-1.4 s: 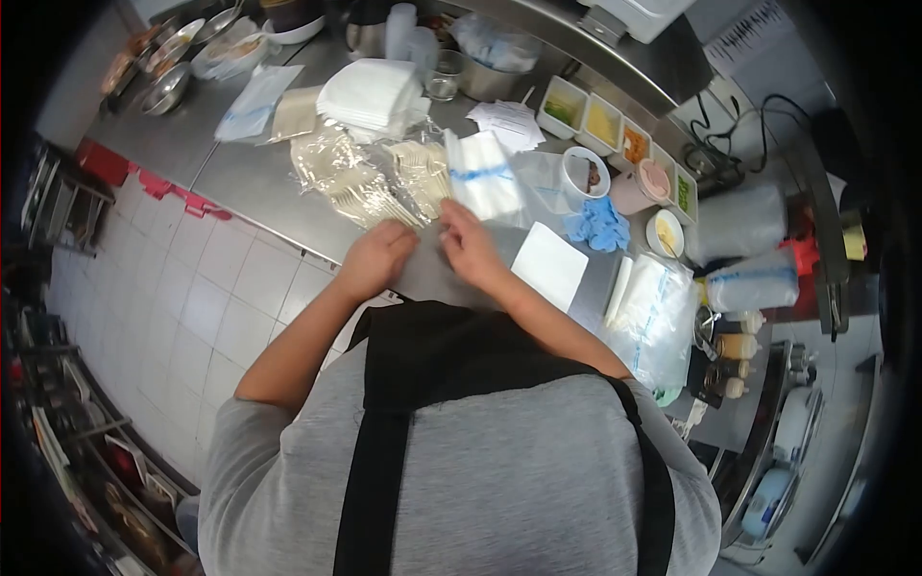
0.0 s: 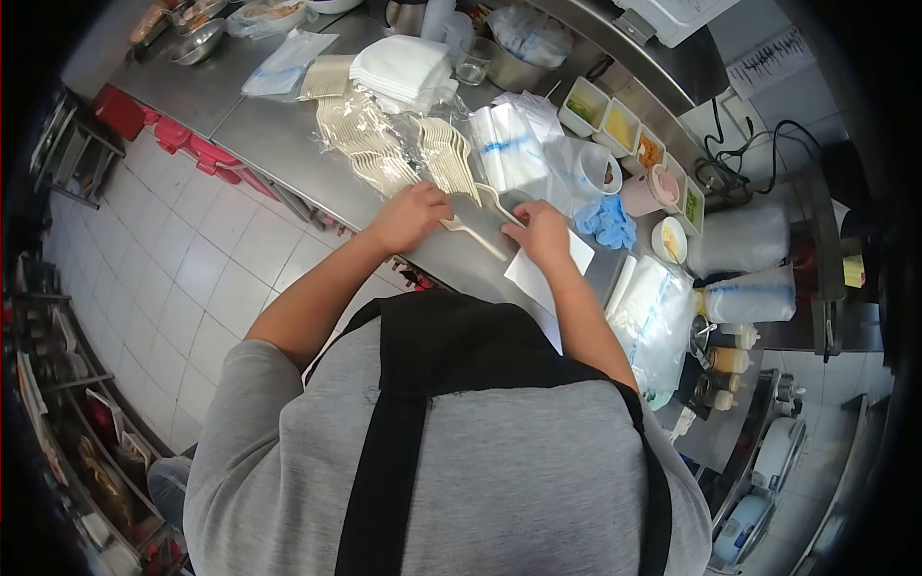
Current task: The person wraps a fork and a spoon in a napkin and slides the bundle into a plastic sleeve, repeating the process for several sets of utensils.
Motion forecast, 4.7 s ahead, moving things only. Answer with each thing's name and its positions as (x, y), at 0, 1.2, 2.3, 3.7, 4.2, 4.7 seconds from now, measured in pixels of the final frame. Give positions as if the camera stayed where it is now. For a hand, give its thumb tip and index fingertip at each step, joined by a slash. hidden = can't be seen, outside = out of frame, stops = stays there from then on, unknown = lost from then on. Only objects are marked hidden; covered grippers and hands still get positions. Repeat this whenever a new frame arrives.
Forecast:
cream plastic fork: (501, 210) (482, 242) (552, 251) hidden hidden hidden
cream plastic spoon: (474, 236) (479, 245) (551, 252) hidden hidden hidden
white paper napkin: (547, 269) (547, 269) (544, 270) (563, 269) (595, 313) (590, 300)
left hand: (434, 228)/(448, 218) (464, 271)/(466, 224) (510, 288)/(510, 282) (559, 229)/(565, 224) (609, 235)/(620, 231) (521, 141)/(514, 130)
right hand: (512, 224)/(520, 216) (496, 244)/(493, 233) (555, 263)/(561, 253) (580, 266)/(587, 259) (611, 316)/(618, 316) (608, 304)/(615, 304)

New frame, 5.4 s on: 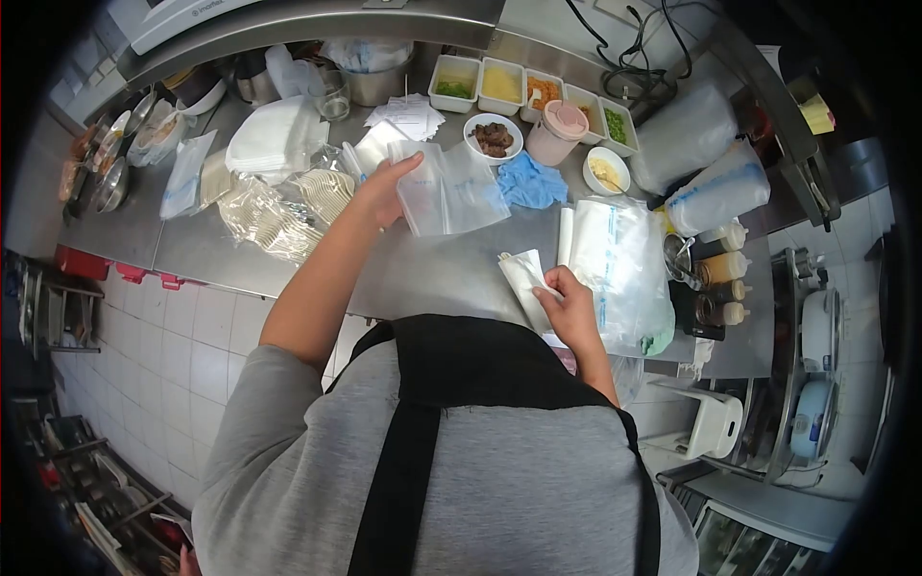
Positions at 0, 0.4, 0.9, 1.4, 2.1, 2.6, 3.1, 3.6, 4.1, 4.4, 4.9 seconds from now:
white paper napkin: (527, 288) (523, 289) (464, 269) (430, 245) (461, 235) (497, 264) (497, 261) (553, 272) (580, 284) (540, 328) (521, 247)
clear plastic sleeve with blue stripe: (452, 190) (417, 239) (391, 273) (377, 283) (282, 258) (433, 225) (437, 230) (472, 232) (493, 266) (516, 259) (526, 222)
left hand: (420, 158)/(423, 161) (361, 230)/(372, 227) (352, 278)/(342, 252) (320, 308)/(315, 304) (244, 219)/(245, 216) (471, 251)/(451, 245) (453, 239)/(453, 233) (493, 280)/(517, 287) (500, 265)/(525, 240) (523, 296)/(560, 262) (536, 337)/(584, 323)
right hand: (538, 290)/(547, 284) (533, 292)/(543, 272) (476, 273)/(462, 268) (428, 258)/(427, 246) (461, 252)/(456, 238) (487, 272)/(494, 260) (496, 254)/(500, 254) (551, 271)/(555, 270) (566, 306)/(576, 289) (545, 327)/(537, 306) (523, 264)/(531, 238)

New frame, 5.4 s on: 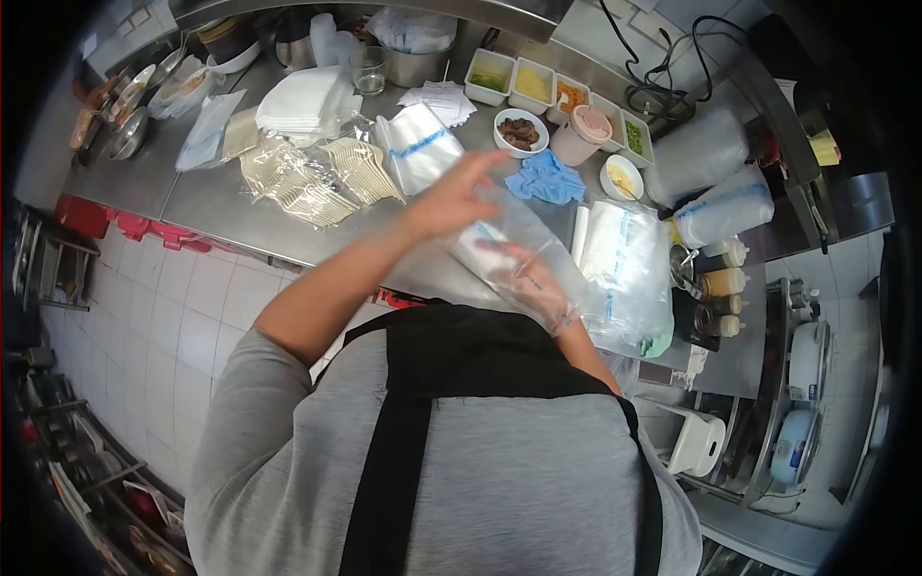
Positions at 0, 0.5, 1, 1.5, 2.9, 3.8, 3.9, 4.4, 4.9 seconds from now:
white paper napkin: (484, 256) (461, 262) (455, 257) (446, 257) (573, 246) (604, 237) (596, 238) stops
clear plastic sleeve with blue stripe: (511, 252) (487, 246) (485, 247) (470, 243) (601, 260) (614, 267) (622, 264) stops
left hand: (499, 223)/(515, 174) (466, 216)/(467, 212) (462, 216)/(468, 213) (457, 211)/(464, 208) (597, 216)/(602, 207) (437, 254)/(444, 229) (396, 232)/(399, 207) (282, 118)/(286, 105) (282, 121)/(286, 109)
right hand: (503, 275)/(488, 251) (490, 286)/(470, 269) (477, 284)/(454, 257) (475, 270)/(452, 240) (617, 268)/(624, 251) (588, 240)/(614, 215) (593, 233)/(618, 210) (500, 193)/(504, 184) (494, 224)/(496, 214)

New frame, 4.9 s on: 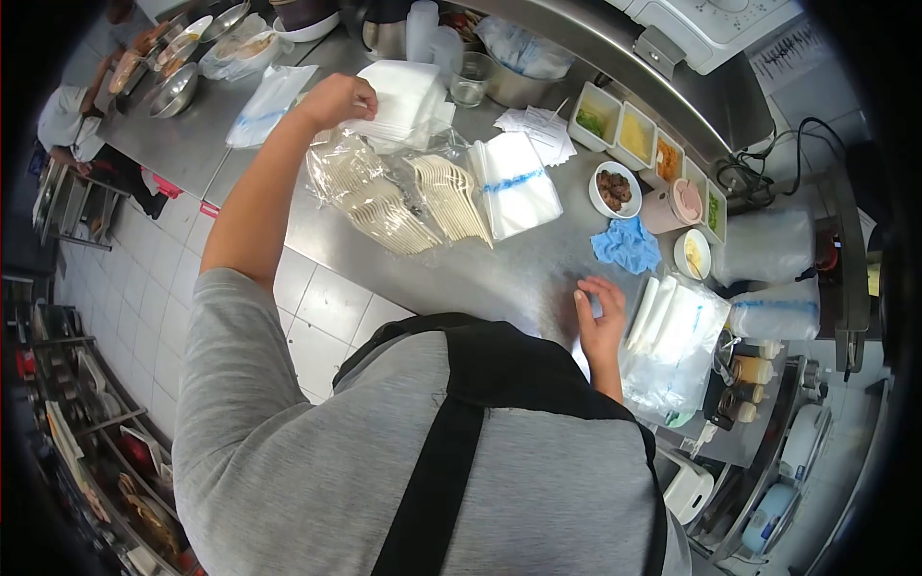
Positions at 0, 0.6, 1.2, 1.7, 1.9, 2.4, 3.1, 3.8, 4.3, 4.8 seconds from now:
white paper napkin: hidden (397, 87) (611, 290) (601, 331) (601, 331) (601, 331) (601, 331) (601, 331) (568, 328) (576, 318)
cream plastic spoon: hidden hidden hidden hidden (421, 235) (520, 307) (520, 302) (574, 283) (572, 310) (561, 307)
cream plastic fork: hidden hidden hidden hidden (481, 221) (493, 213) (553, 263) (573, 281) (569, 306) (557, 302)
left hand: (365, 120)/(371, 107) (368, 111)/(368, 103) (572, 315)/(583, 310) (433, 251)/(436, 247) (427, 243)/(433, 238) (517, 317)/(526, 309) (484, 272)/(507, 261) (509, 293)/(528, 286) (509, 335)/(511, 331) (528, 321)/(529, 313)
right hand: (580, 296)/(584, 286) (581, 302)/(585, 292) (659, 327)/(663, 319) (507, 277)/(509, 267) (495, 257)/(502, 246) (513, 249)/(518, 249) (555, 285)/(565, 281) (575, 307)/(580, 304) (579, 325)/(584, 319) (552, 342)/(563, 322)

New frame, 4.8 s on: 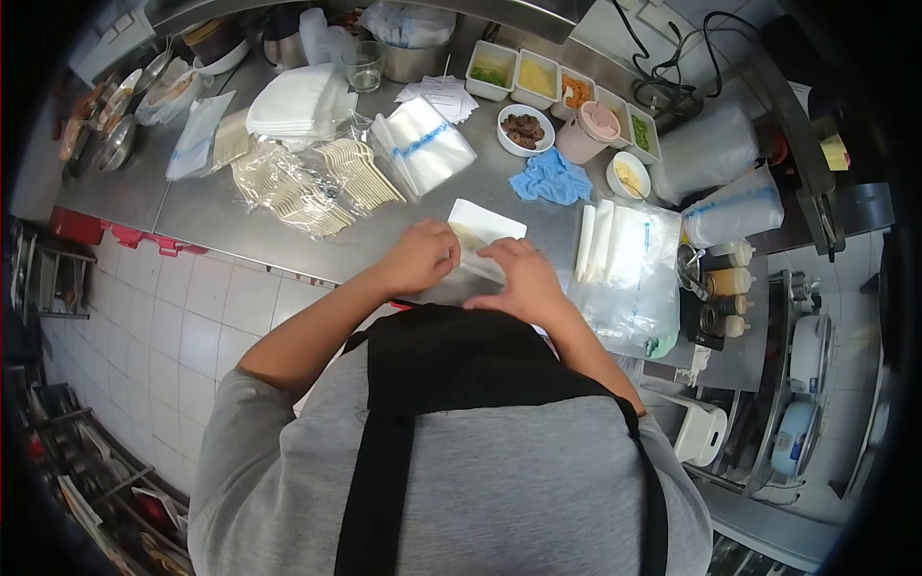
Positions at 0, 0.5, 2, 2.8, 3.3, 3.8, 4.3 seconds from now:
white paper napkin: (484, 239) (490, 226) (524, 258) (528, 267) (552, 273) (553, 270) (601, 266)
clear plastic sleeve with blue stripe: hidden hidden (429, 140) (355, 162) (437, 212) (445, 206) (526, 243)
left hand: (453, 265)/(452, 257) (470, 215)/(473, 199) (435, 148)/(423, 140) (294, 136)/(296, 133) (530, 268)/(522, 258) (565, 238)/(548, 209) (543, 226)/(564, 225)
right hand: (479, 279)/(486, 257) (499, 228)/(505, 222) (524, 262)/(528, 253) (530, 276)/(513, 264) (513, 281)/(528, 263) (538, 255)/(545, 250) (592, 259)/(597, 263)

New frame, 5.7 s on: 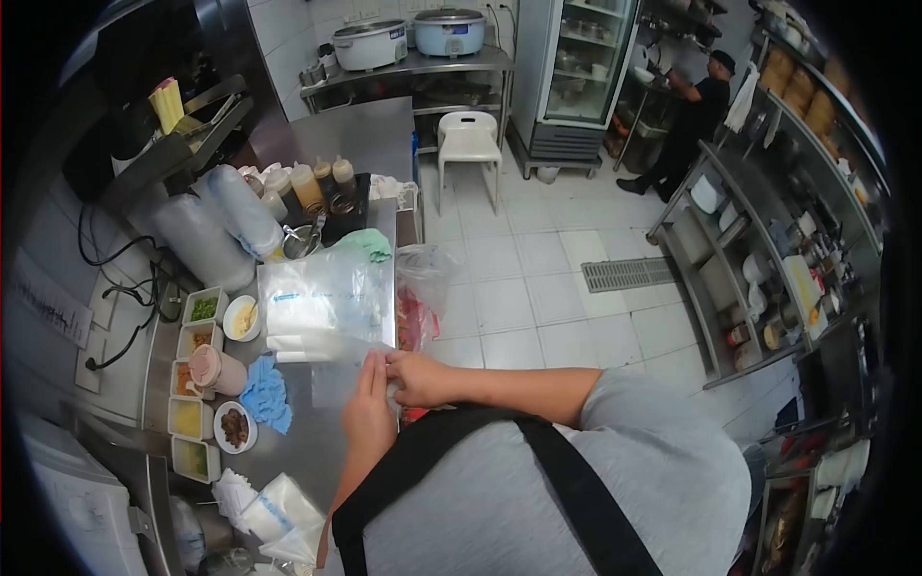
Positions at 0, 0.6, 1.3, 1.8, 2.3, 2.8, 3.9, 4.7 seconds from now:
white paper napkin: hidden (355, 349) (347, 427) (339, 431) (334, 441) (333, 450) (289, 326) (289, 326)
clear plastic sleeve with blue stripe: (350, 372) (369, 334) (338, 421) (327, 423) (321, 433) (322, 440) (312, 305) (306, 321)
left hand: (376, 396)/(378, 353) (422, 414)/(447, 372) (297, 415)/(296, 409) (295, 422)/(295, 419) (292, 427)/(290, 423) (315, 454)/(306, 438) (268, 428)/(241, 413) outside
right hand: (395, 389)/(380, 378) (375, 366)/(355, 339) (364, 417)/(339, 425) (356, 412)/(340, 431) (352, 428)/(330, 438) (359, 444)/(329, 448) (286, 270)/(275, 266) (274, 340)/(255, 326)

